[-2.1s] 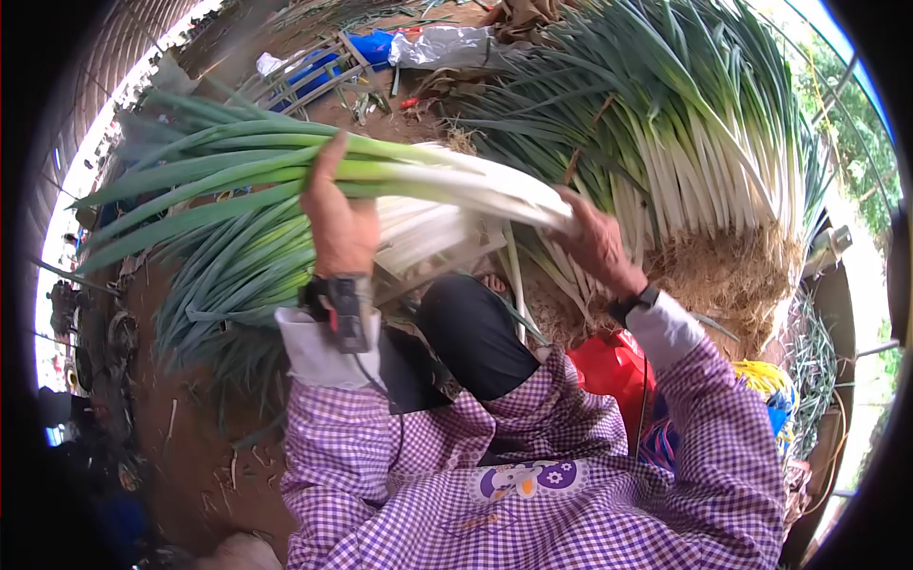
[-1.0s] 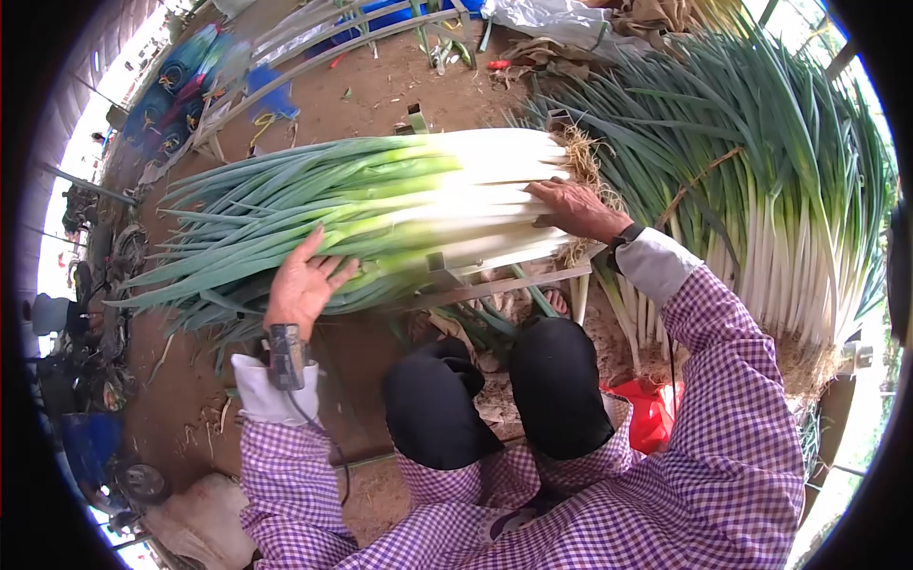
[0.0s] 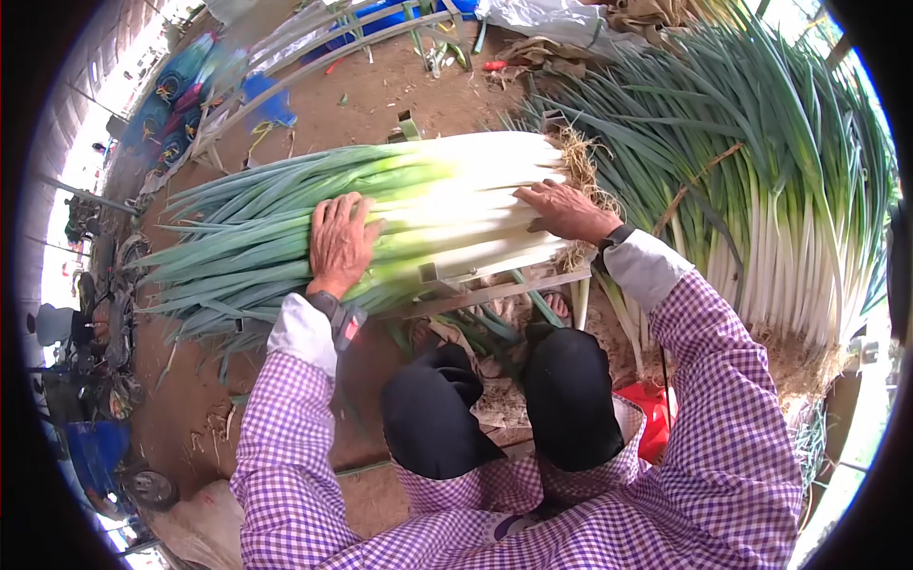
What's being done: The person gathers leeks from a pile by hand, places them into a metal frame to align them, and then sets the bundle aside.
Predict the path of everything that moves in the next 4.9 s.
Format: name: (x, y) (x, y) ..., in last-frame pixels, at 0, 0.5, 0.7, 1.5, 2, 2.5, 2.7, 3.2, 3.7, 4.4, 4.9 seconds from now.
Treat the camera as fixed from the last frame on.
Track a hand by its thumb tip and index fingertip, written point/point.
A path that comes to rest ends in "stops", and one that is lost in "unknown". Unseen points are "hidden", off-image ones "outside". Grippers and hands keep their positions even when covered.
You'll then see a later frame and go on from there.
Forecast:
left hand: (378, 225)/(369, 200) (385, 233)/(373, 224) (386, 232)/(373, 223) (384, 224)/(373, 218) (388, 220)/(378, 210) (387, 222)/(389, 201) (394, 231)/(393, 206) stops
right hand: (530, 232)/(517, 195) (537, 226)/(524, 190) (508, 230)/(518, 180) (578, 215)/(572, 209) (568, 210)/(559, 201) (568, 202)/(558, 194) (566, 212)/(561, 204) (563, 219)/(560, 202) (692, 315)/(709, 301) (676, 310)/(683, 302) (672, 301)/(681, 289)

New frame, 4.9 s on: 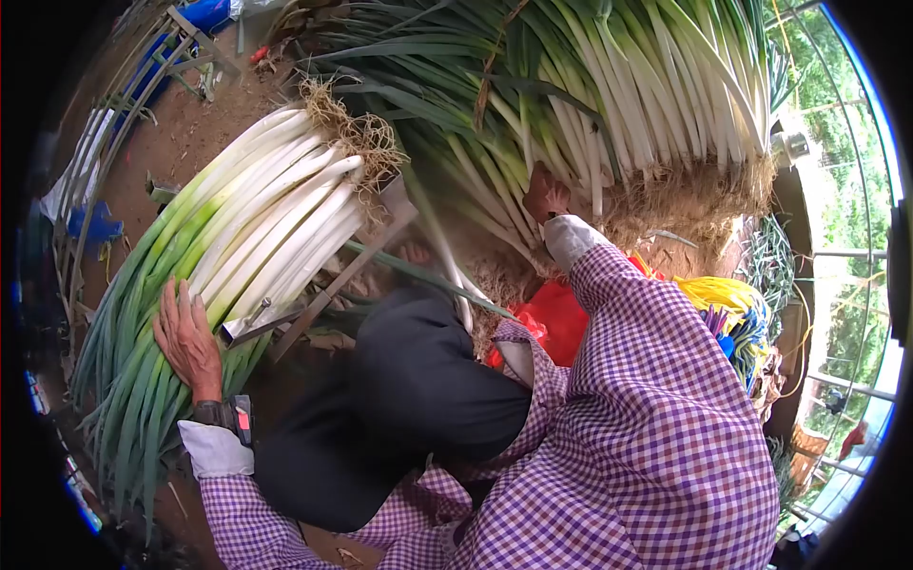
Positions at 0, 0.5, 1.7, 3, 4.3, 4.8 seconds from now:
small bunch of leeks: (514, 128) (517, 142) (505, 154) (514, 268) hidden (163, 261)
right hand: (533, 187)/(539, 168) (527, 210)/(539, 204) (503, 247)/(493, 240) (558, 366)/(566, 347) (94, 162)/(66, 128) (239, 189)/(217, 185)

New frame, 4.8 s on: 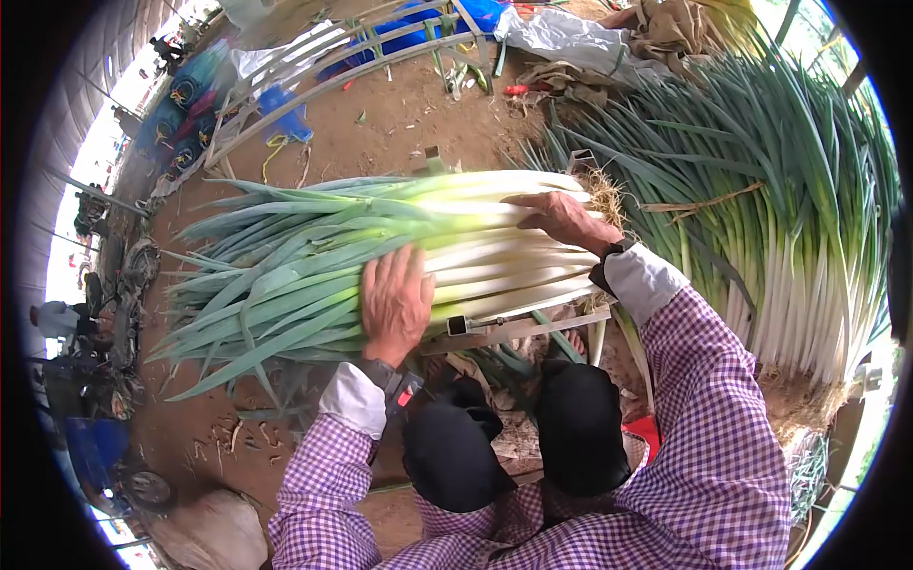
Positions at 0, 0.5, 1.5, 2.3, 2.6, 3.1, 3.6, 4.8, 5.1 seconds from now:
small bunch of leeks: (407, 217) (403, 214) (452, 213) (452, 213) (452, 213) hidden hidden hidden hidden
left hand: (429, 280)/(418, 251) (409, 243)/(393, 199) (412, 259)/(397, 219) (411, 259)/(405, 218) (412, 259)/(406, 219) (410, 259)/(406, 221) (372, 310)/(361, 242) (369, 289)/(352, 241) (364, 285)/(349, 233)
right hand: (523, 220)/(506, 203) (525, 224)/(511, 209) (540, 225)/(540, 217) (524, 207)/(521, 201) (531, 216)/(535, 211) (537, 232)/(537, 210) (545, 231)/(539, 210) (535, 240)/(537, 216) (535, 231)/(537, 214)

